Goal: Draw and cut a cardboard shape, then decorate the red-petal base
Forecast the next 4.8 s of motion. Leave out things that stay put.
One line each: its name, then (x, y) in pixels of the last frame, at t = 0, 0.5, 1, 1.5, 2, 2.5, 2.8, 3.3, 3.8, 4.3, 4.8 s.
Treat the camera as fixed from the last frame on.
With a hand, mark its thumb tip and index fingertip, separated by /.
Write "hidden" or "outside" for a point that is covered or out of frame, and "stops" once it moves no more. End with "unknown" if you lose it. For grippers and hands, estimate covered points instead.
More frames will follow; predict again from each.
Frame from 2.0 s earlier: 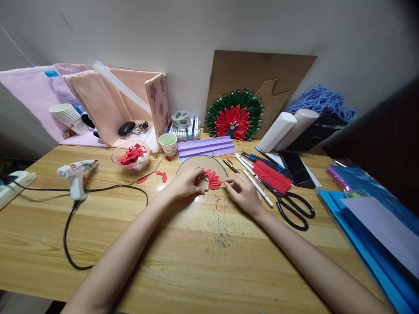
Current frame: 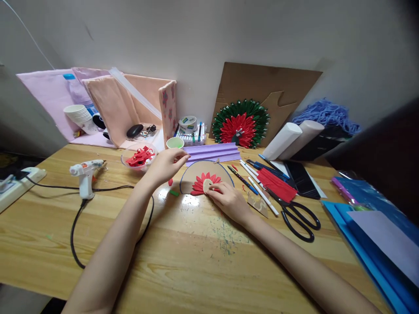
left hand: (189, 157)/(189, 161) (203, 188)/(194, 184) (199, 187)/(195, 191) (181, 177)/(179, 182) (205, 192)/(192, 189) (193, 189)/(188, 193) (183, 184)/(178, 187) (102, 132)/(104, 132) (140, 154)/(138, 155) (147, 144)/(152, 143) (203, 191)/(206, 172)

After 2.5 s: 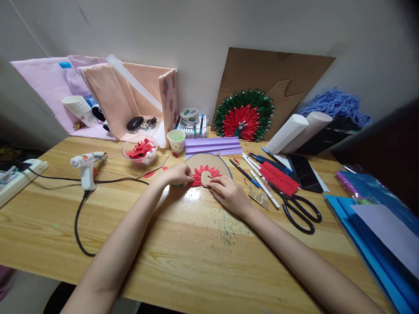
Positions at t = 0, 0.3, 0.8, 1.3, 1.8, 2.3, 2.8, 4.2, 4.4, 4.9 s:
left hand: (193, 182)/(189, 185) (183, 176)/(179, 180) (100, 122)/(102, 123) (140, 146)/(138, 147) (147, 135)/(152, 135) (204, 184)/(207, 165) (210, 190)/(213, 166) (224, 169)/(221, 173) (224, 168)/(220, 172) (205, 153)/(207, 159)
right hand: (212, 190)/(207, 187) (212, 189)/(206, 186) (212, 189)/(206, 187) (211, 191)/(205, 186) (211, 190)/(205, 187) (212, 190)/(206, 186) (230, 174)/(225, 173) (227, 170)/(226, 172) (224, 174)/(225, 172) (222, 178)/(221, 181)

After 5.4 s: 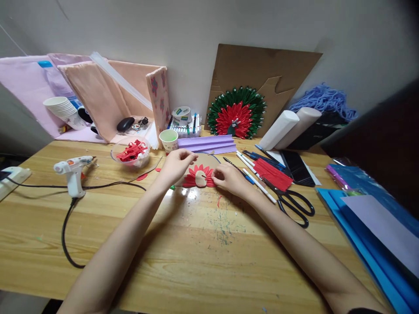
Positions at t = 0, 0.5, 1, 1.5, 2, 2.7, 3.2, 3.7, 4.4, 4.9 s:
small rounded cardboard piece: (200, 179) (202, 180) (199, 175) (187, 165) (172, 163) stops
left hand: (196, 155)/(198, 159) (204, 191)/(205, 173) (199, 181)/(198, 165) (190, 172)/(189, 157) (173, 169)/(171, 157) (164, 162)/(166, 163) (157, 172)/(159, 172) (163, 163)/(163, 164) (168, 158)/(169, 159) (259, 173)/(260, 173)
right hand: (215, 177)/(215, 180) (213, 177)/(215, 181) (211, 171)/(211, 173) (208, 171)/(206, 174) (208, 172)/(207, 174) (209, 172)/(207, 175) (209, 170)/(207, 173) (209, 167)/(208, 169) (251, 177)/(250, 179) (298, 200)/(293, 194)

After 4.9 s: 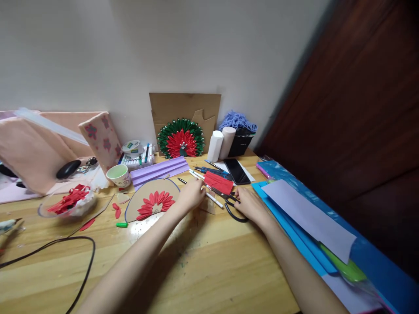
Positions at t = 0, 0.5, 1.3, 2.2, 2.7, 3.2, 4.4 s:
black-handled scissors: (230, 201) (231, 199) (227, 188) (234, 196) (211, 204) (211, 207) (209, 209)
red crepe paper sheet: (219, 182) (220, 170) (194, 202) (208, 189) (188, 180) (185, 177) (183, 178)
left hand: (203, 187)/(206, 187) (211, 162)/(209, 163) (187, 181)/(191, 177) (200, 183)/(205, 184) (186, 179)/(183, 176) (185, 180)/(181, 176) (183, 175)/(176, 172)
right hand: (238, 201)/(235, 197) (237, 205)/(233, 198) (206, 193)/(216, 194) (214, 193)/(222, 196) (211, 197)/(200, 209) (219, 203)/(201, 217) (208, 206)/(206, 216)

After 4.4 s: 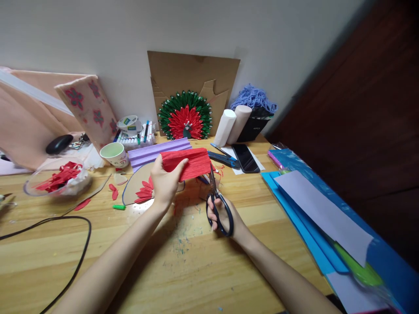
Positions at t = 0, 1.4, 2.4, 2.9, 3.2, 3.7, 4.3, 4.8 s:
black-handled scissors: (216, 200) (215, 203) (212, 205) (212, 204) (214, 204) (214, 204) (209, 212) (212, 208)
red crepe paper sheet: (187, 163) (188, 167) (187, 167) (196, 168) (195, 167) (189, 162) (198, 164) (198, 162)
left hand: (186, 159)/(178, 155) (185, 156)/(181, 157) (170, 143)/(178, 158) (199, 167)/(193, 162) (202, 170)/(189, 158) (201, 169)/(188, 151) (192, 166)/(184, 148) (194, 162)/(187, 182)
right hand: (214, 198)/(210, 205) (225, 204)/(206, 213) (215, 209)/(207, 214) (215, 208)/(207, 213) (227, 202)/(206, 215) (222, 205)/(208, 215) (216, 220)/(208, 224) (219, 214)/(209, 220)

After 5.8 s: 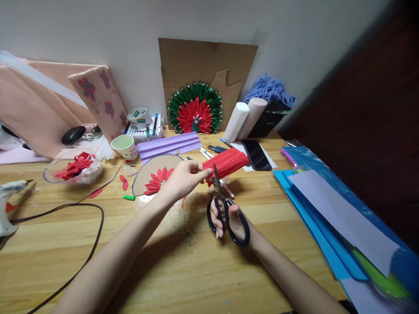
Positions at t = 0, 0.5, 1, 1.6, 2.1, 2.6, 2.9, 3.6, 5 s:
black-handled scissors: (221, 202) (221, 201) (220, 201) (220, 201) (237, 183) (238, 171) (238, 171) (242, 178) (230, 186)
red crepe paper sheet: (225, 164) (219, 162) (223, 171) (224, 176) (220, 189) stops
small red paper petal: hidden hidden hidden (207, 175) (211, 167) (216, 171) (224, 179) (218, 173) (226, 161)
left hand: (214, 170)/(208, 180) (209, 164)/(207, 174) (211, 169)/(204, 178) (208, 170)/(204, 180) (218, 171)/(214, 173) (224, 173)/(219, 175) (229, 180)/(223, 182) (224, 172)/(220, 175) (228, 158)/(226, 160)
right hand: (236, 207)/(214, 215) (223, 207)/(215, 210) (223, 205)/(214, 211) (224, 203)/(215, 211) (231, 180)/(229, 193) (237, 175)/(237, 169) (230, 181)/(236, 176) (249, 186)/(250, 181) (239, 180)/(220, 195)

